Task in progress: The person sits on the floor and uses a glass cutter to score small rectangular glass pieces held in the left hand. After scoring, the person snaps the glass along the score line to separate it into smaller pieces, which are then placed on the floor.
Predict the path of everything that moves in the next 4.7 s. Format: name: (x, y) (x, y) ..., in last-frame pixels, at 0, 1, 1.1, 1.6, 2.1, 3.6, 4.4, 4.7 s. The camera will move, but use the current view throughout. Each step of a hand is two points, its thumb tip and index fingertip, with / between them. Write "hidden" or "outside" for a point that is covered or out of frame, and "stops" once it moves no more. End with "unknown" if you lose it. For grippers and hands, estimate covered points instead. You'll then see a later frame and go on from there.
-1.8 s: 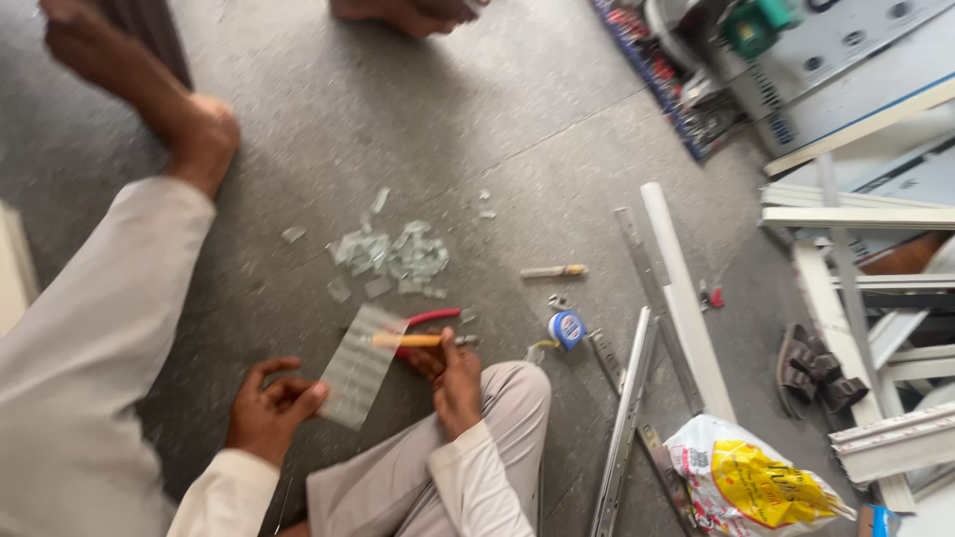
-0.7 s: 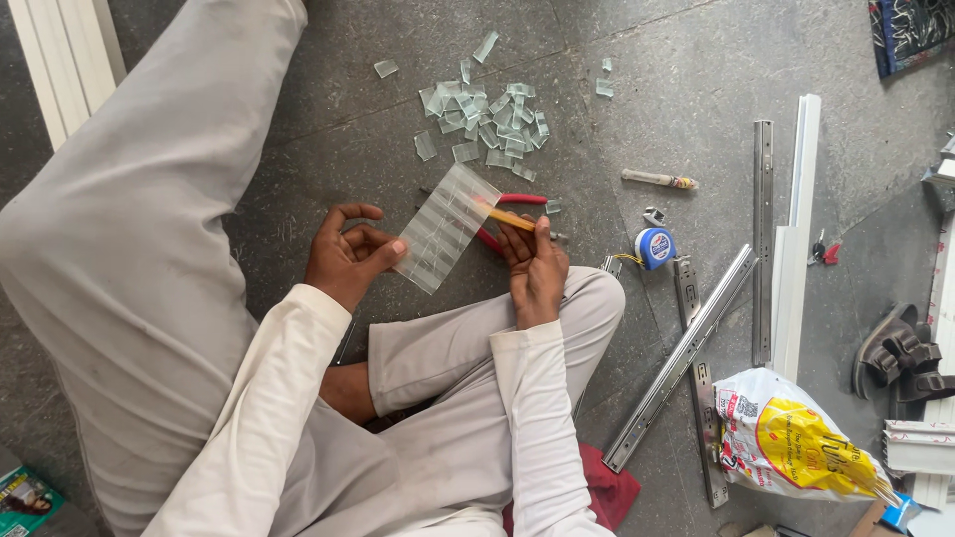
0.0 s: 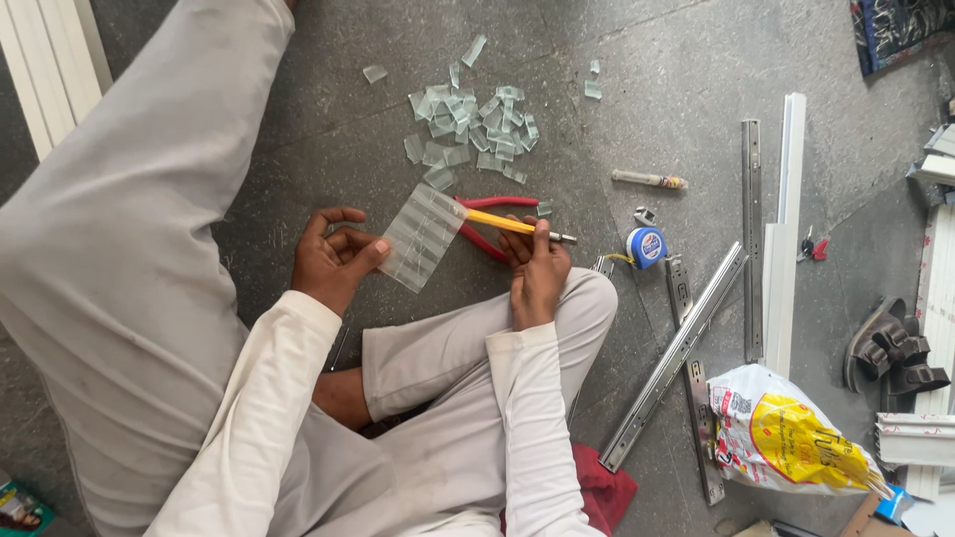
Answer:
ribbed rectangular glass piece: (419, 237) (364, 219) (360, 218) (353, 188) (327, 175) (387, 239) (389, 251) (378, 245)
yellow-handled glass cutter: (512, 225) (452, 207) (449, 206) (441, 176) (416, 163) (444, 215) (453, 229) (448, 226)
left hand: (383, 246)/(362, 217) (320, 230)/(298, 196) (317, 230)/(296, 196) (305, 196)/(285, 164) (281, 185)/(261, 150) (357, 231)/(340, 209) (358, 244)/(340, 221) (353, 239)/(333, 214)
right hand: (547, 218)/(528, 216) (487, 200)/(468, 205) (486, 199)/(465, 204) (474, 164)/(455, 173) (453, 150)/(434, 160) (475, 202)/(455, 207) (487, 217)/(465, 222) (477, 212)/(459, 217)

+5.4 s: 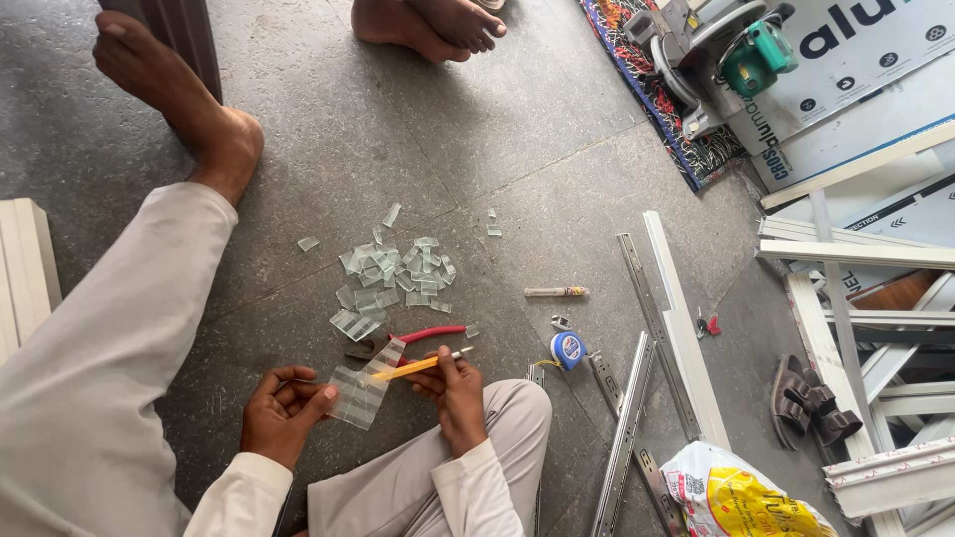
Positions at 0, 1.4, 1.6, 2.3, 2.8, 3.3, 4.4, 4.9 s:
ribbed rectangular glass piece: (358, 395) (342, 390) (338, 391) (369, 403) (355, 418) (328, 412) (304, 412) (302, 414)
yellow-handled glass cutter: (419, 365) (407, 365) (403, 365) (432, 382) (419, 390) (397, 384) (382, 387) (372, 394)
left hand: (332, 392)/(313, 376) (318, 386)/(294, 364) (314, 385)/(289, 363) (344, 404)/(319, 385) (332, 414)/(308, 390) (304, 405)/(281, 384) (276, 407)/(254, 387) (276, 406)/(255, 387)
right hand: (446, 349)/(428, 359) (431, 345)/(413, 355) (431, 345)/(412, 352) (457, 362)/(437, 371) (445, 367)/(425, 375) (427, 361)/(407, 369) (412, 362)/(391, 373) (402, 365)/(378, 377)

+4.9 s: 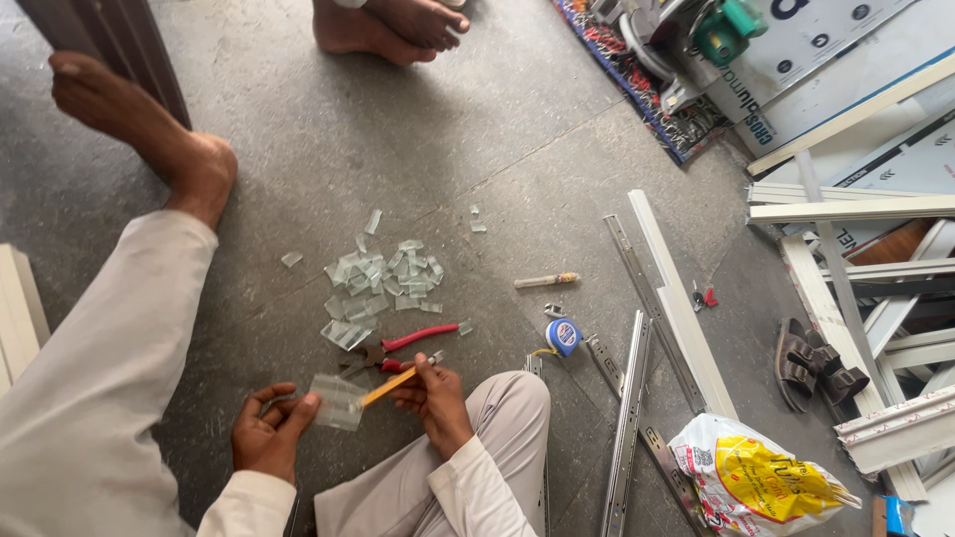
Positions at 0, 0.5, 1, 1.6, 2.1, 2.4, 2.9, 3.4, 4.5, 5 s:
ribbed rectangular glass piece: (337, 403) (368, 384) (377, 386) (388, 385) (388, 394) (389, 397) (385, 400) (376, 407) (352, 420) (348, 420)
yellow-handled glass cutter: (397, 380) (426, 373) (436, 370) (440, 364) (436, 368) (434, 368) (433, 369) (421, 379) (404, 393) (400, 396)
left hand: (314, 397)/(292, 383) (350, 389)/(318, 375) (361, 394)/(331, 380) (369, 397)/(341, 380) (369, 397)/(346, 382) (368, 398)/(345, 384) (365, 400)/(344, 385) (356, 405)/(337, 389) (332, 418)/(317, 404) (331, 412)/(315, 398)
right hand: (420, 351)/(400, 365) (444, 348)/(427, 358) (457, 344)/(440, 354) (462, 341)/(446, 354) (456, 345)/(441, 355) (454, 347)/(440, 357) (455, 347)/(442, 357) (443, 355)/(429, 368) (427, 365)/(412, 380) (423, 367)/(412, 379)

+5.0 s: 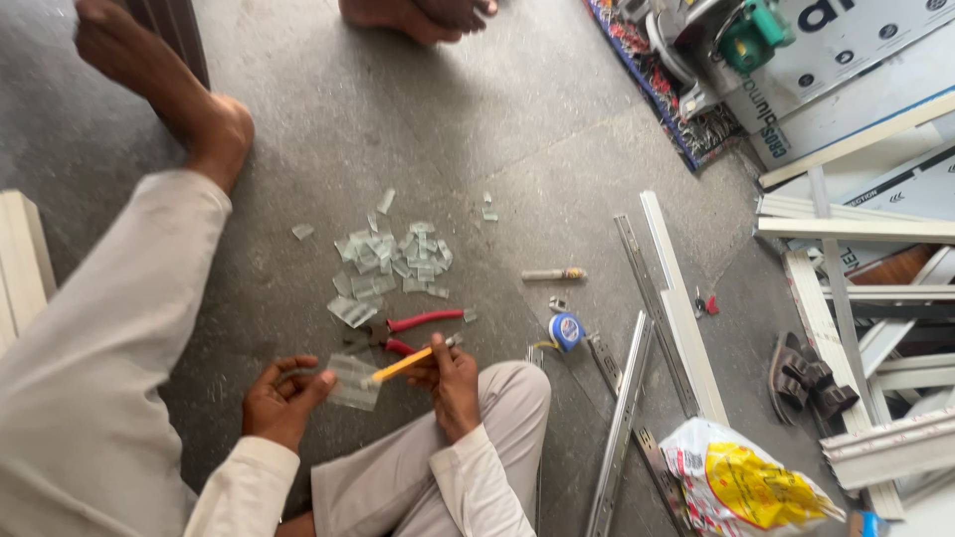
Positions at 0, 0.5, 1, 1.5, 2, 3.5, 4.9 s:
ribbed rectangular glass piece: (352, 382) (344, 368) (343, 384) (328, 393) (320, 393) (296, 412) (294, 404)
yellow-handled glass cutter: (410, 361) (426, 364) (418, 372) (401, 382) (396, 380) (379, 389) (372, 388)
left hand: (335, 371)/(318, 355) (341, 386)/(302, 361) (325, 399)/(289, 378) (305, 415)/(272, 383) (300, 414)/(271, 384) (287, 424)/(244, 395) (269, 412)/(243, 389)
right hand: (438, 332)/(424, 344) (444, 347)/(440, 350) (435, 355)/(428, 357) (430, 359)/(412, 368) (427, 359)/(411, 367) (410, 368)/(395, 377) (399, 361)/(388, 371)

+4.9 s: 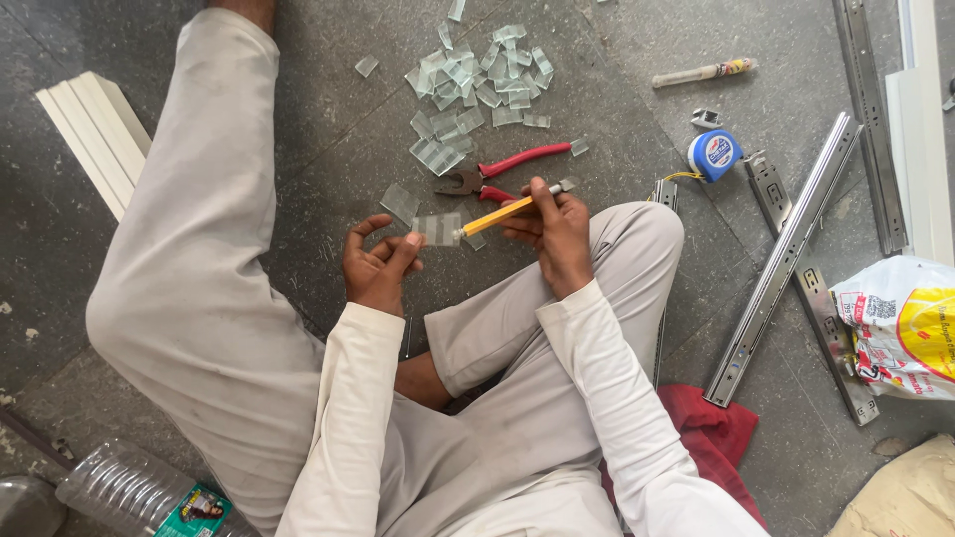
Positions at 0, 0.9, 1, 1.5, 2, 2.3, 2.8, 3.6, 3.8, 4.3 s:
ribbed rectangular glass piece: (436, 230) (444, 225) (443, 224) (451, 231) (463, 239) (471, 244) (469, 244) (465, 243) stops
left hand: (415, 238)/(387, 217) (423, 230)/(391, 211) (424, 231)/(392, 212) (431, 235)/(400, 216) (442, 242)/(409, 218) stops

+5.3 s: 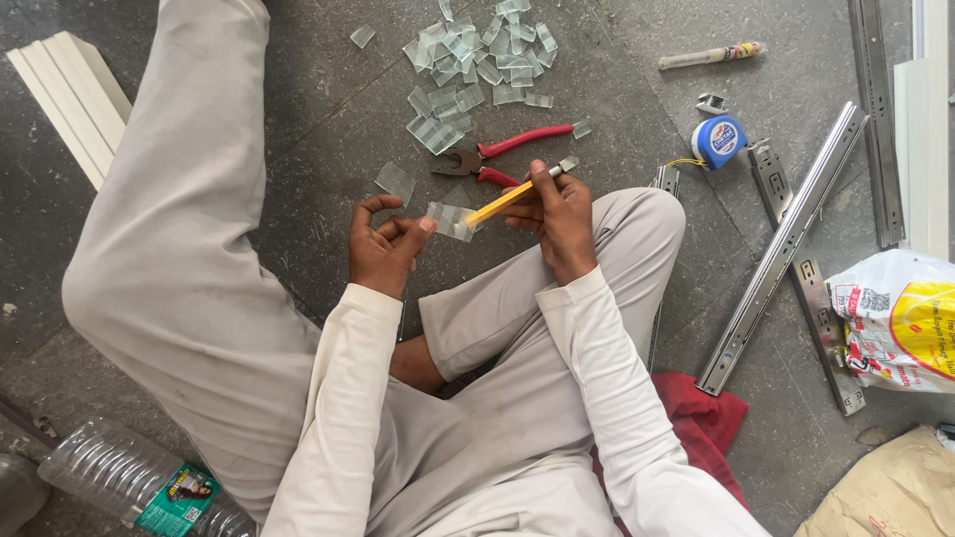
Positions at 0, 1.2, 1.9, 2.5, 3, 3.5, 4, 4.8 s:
ribbed rectangular glass piece: (451, 222) (451, 226) (450, 225) (455, 224) (451, 215) (440, 216) (467, 247) (463, 241)
yellow-handled glass cutter: (516, 194) (521, 201) (523, 208) (521, 212) (509, 226) (407, 279) stops
left hand: (429, 225)/(397, 203) (430, 229)/(400, 206) (430, 229)/(399, 206) (434, 228)/(404, 207) (428, 220)/(395, 199) (415, 220)/(385, 199) (447, 246)/(420, 219) (444, 224)/(442, 270)
right hand: (539, 161)/(527, 179) (542, 166)/(529, 182) (545, 167)/(533, 184) (548, 169)/(536, 184) (528, 184)/(520, 198) (464, 272)/(458, 298) (487, 228)/(497, 269) (482, 229)/(500, 263)

